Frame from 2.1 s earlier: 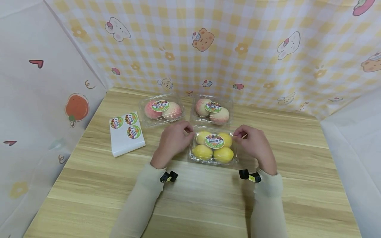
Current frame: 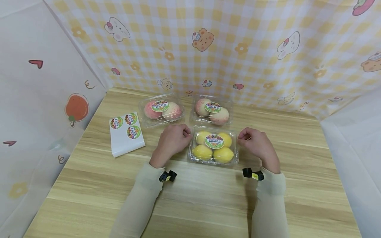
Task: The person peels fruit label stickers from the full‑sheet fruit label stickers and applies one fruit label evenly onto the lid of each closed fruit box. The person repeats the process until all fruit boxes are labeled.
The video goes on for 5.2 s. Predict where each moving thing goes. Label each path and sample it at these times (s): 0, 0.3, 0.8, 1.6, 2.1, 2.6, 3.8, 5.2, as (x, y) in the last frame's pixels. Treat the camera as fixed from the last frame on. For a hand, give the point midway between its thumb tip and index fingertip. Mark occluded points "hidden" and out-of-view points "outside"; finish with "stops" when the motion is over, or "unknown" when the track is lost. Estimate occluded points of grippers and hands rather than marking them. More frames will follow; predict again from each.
left hand: (188, 136) (188, 135) (188, 136) (188, 136) (188, 136) (188, 136) (189, 137) (191, 143)

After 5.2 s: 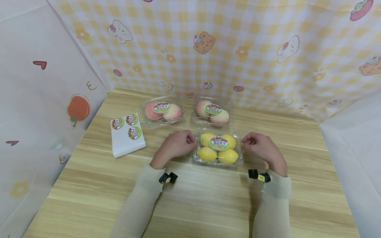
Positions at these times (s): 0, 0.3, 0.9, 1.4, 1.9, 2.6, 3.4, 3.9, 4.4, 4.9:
clear plastic box of lemons: (218, 147) (218, 148) (218, 148) (219, 148) (220, 148) (224, 148) (232, 148) (236, 149) (240, 150) (245, 150)
left hand: (192, 144) (192, 144) (192, 144) (193, 144) (194, 144) (199, 144) (206, 148) (211, 151) (216, 153) (221, 157)
right hand: (240, 145) (240, 145) (241, 145) (241, 145) (242, 144) (246, 144) (253, 145) (257, 145) (261, 146) (266, 145)

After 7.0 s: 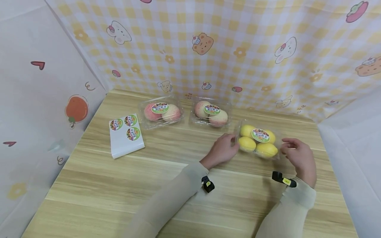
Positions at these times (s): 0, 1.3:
clear plastic box of lemons: (258, 141) (261, 133)
left hand: (236, 139) (237, 130)

